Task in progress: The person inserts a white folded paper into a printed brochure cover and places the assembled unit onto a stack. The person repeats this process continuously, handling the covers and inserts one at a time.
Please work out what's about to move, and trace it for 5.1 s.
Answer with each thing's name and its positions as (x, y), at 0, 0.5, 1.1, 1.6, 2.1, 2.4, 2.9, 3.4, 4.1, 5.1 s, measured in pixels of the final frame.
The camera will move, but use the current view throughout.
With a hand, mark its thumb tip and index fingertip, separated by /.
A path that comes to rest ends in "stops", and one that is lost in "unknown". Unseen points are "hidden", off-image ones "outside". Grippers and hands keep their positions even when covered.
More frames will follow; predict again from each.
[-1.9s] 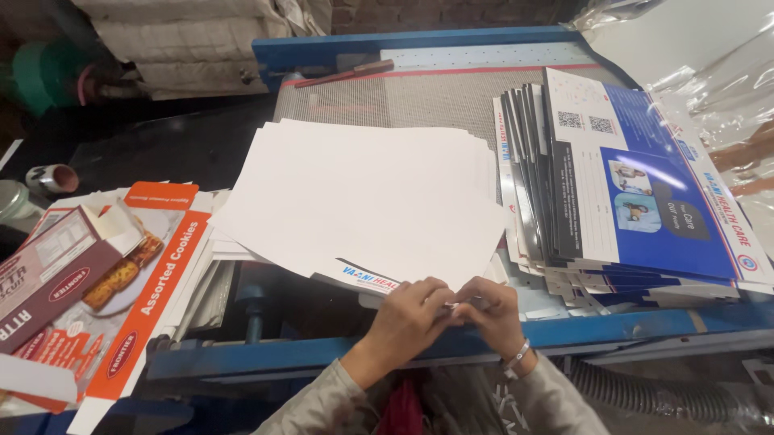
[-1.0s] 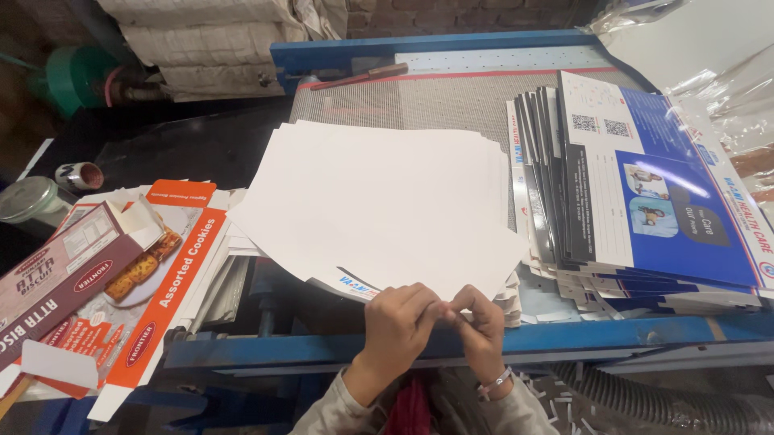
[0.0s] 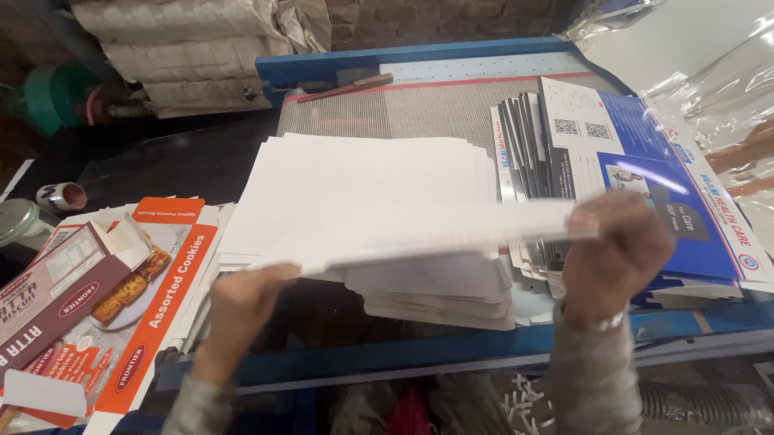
printed brochure folder with white inside: (429, 236) (654, 115) (670, 196) (640, 183) stops
printed brochure folder with white inside: (363, 193) (363, 193) (363, 193) (363, 193) (359, 198) (362, 191) (352, 192) (343, 189) (345, 192) (361, 188)
left hand: (287, 271)/(293, 269) (486, 83)/(494, 107) (406, 288)/(397, 260) (433, 314)/(417, 270) (449, 309)/(429, 268) (458, 274)/(454, 269) (436, 291)/(444, 279) (439, 289)/(441, 283) (437, 292)/(439, 282) (387, 269)/(383, 251)
right hand: (595, 208)/(601, 212) (569, 236)/(570, 205) (649, 274)/(634, 237) (601, 280)/(602, 232) (492, 266)/(491, 262) (470, 267)/(470, 257) (449, 283)/(446, 271) (457, 286)/(454, 266) (455, 284)/(463, 275) (485, 258)/(488, 259)

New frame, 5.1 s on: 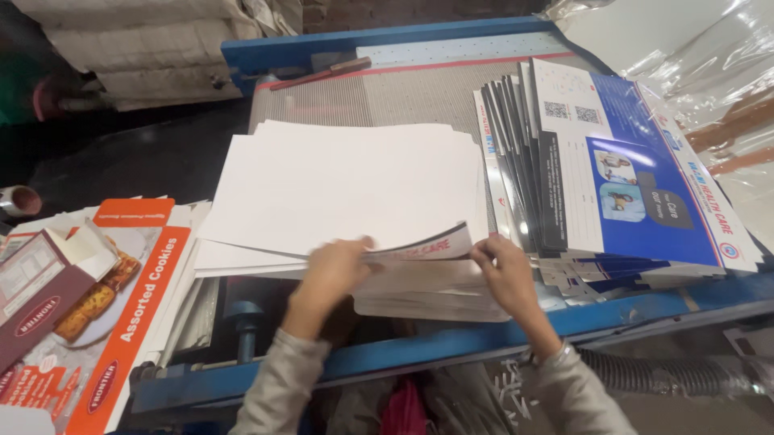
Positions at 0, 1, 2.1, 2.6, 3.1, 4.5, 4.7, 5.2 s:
printed brochure folder with white inside: (348, 196) (343, 186) (354, 180) (359, 188) (376, 219) (432, 53) (508, 90) (658, 163)
left hand: (375, 268)/(369, 250) (405, 250)/(403, 212) (426, 242)/(433, 213) (427, 248)/(432, 231) (444, 306)/(443, 292) (294, 174)/(293, 166) (397, 80)/(408, 96) (464, 259)/(454, 233)
right hand: (474, 252)/(477, 252) (362, 265)/(346, 223) (404, 243)/(401, 194) (435, 257)/(434, 243) (446, 295)/(453, 291) (508, 255)/(637, 187) (496, 246)/(486, 231) (632, 234)/(617, 202)

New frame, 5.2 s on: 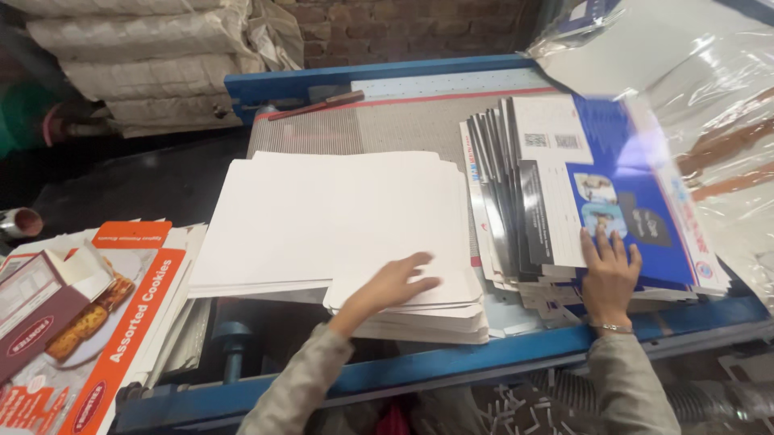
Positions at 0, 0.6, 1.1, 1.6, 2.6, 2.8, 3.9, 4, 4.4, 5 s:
printed brochure folder with white inside: (339, 224) (339, 224) (333, 226) (333, 239) (328, 238) (328, 236) (324, 237) (323, 227) (329, 220) (324, 215)
left hand: (439, 282)/(431, 257) (399, 340)/(382, 278) (433, 342)/(416, 302) (419, 299)/(421, 288) (415, 304)/(416, 296) (413, 306)/(415, 296) (414, 302)/(408, 292) (387, 301)/(385, 279) (360, 260)/(336, 233) (363, 271)/(364, 237)
right hand: (598, 259)/(583, 229) (471, 301)/(473, 256) (457, 304)/(460, 295) (432, 295)/(428, 280) (420, 302)/(418, 291) (417, 301)/(419, 295) (428, 297)/(431, 292) (437, 286)/(440, 281) (445, 268)/(450, 269) (327, 294)/(318, 251)

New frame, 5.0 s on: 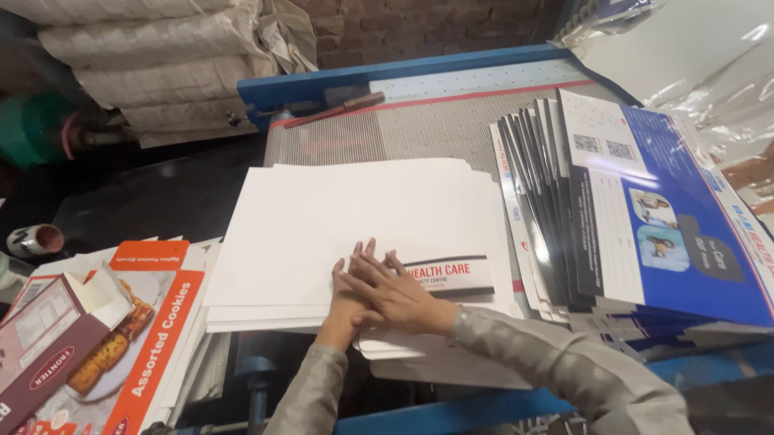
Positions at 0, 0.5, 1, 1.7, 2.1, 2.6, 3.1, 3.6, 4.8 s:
printed brochure folder with white inside: (353, 236) (360, 233) (371, 250) (394, 311) (393, 314) (373, 312) (375, 301) (391, 342) (688, 222)
left hand: (395, 293)/(394, 255) (392, 280)/(396, 255) (441, 311)/(438, 277) (483, 359)/(462, 354) (458, 365)/(450, 362) (445, 368)/(440, 369) (449, 364)/(448, 369) (299, 352)/(314, 337) (407, 324)/(404, 310)
right hand: (358, 322)/(346, 273) (433, 256)/(438, 217) (465, 343)/(471, 312) (480, 348)/(477, 343) (464, 359)/(465, 362) (452, 367)/(459, 368) (455, 366)/(465, 370) (550, 314)/(545, 323) (665, 303)/(646, 265)

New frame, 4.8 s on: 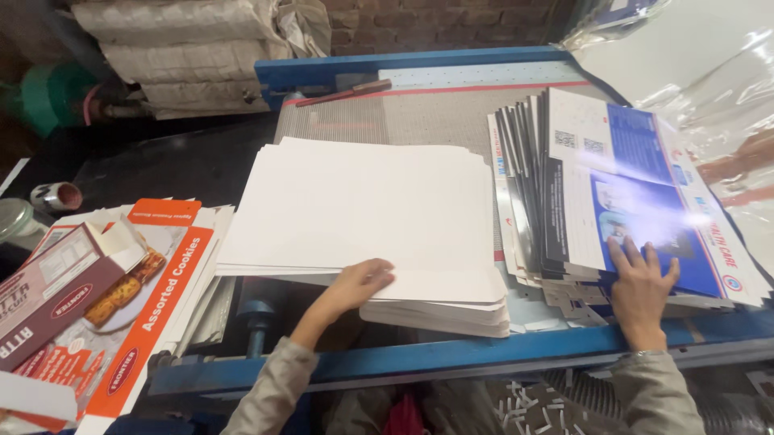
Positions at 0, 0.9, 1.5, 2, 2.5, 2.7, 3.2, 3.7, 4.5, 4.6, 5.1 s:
printed brochure folder with white inside: (365, 215) (346, 201) (362, 214) (352, 217) (353, 216) (356, 209) (342, 200) (331, 198) (338, 199) (352, 201) (356, 197)
left hand: (393, 276)/(391, 268) (448, 333)/(427, 292) (461, 309)/(458, 295) (452, 304)/(456, 295) (441, 279)/(443, 276) (435, 285)/(440, 275) (432, 293)/(438, 286) (429, 291)/(434, 282) (433, 280)/(433, 272) (441, 281)/(440, 274) (380, 261)/(367, 258)
right hand: (628, 277)/(613, 242) (478, 307)/(480, 284) (465, 294)/(464, 294) (463, 297)/(462, 298) (458, 285)/(460, 272) (450, 284)/(450, 270) (442, 287)/(438, 279) (436, 291)/(436, 278) (526, 330)/(531, 315) (483, 307)/(485, 292) (473, 257)/(474, 254)

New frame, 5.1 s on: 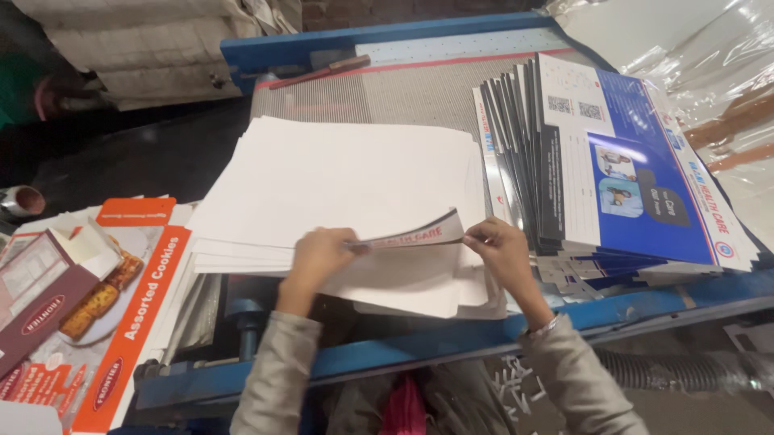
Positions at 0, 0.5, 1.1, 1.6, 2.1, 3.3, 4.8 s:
printed brochure folder with white inside: (339, 191) (334, 189) (325, 193) (326, 188) (329, 189) (325, 193) (341, 211)
left hand: (370, 250)/(356, 248) (375, 226)/(370, 199) (387, 253)/(377, 211) (378, 229)/(382, 206) (378, 228)/(382, 206) (441, 222)/(439, 195) (457, 333)/(444, 276)
right hand: (466, 240)/(467, 237) (458, 227)/(464, 233) (339, 258)/(331, 215) (384, 218)/(382, 183) (452, 214)/(458, 202) (446, 214)/(456, 213) (462, 318)/(451, 284)

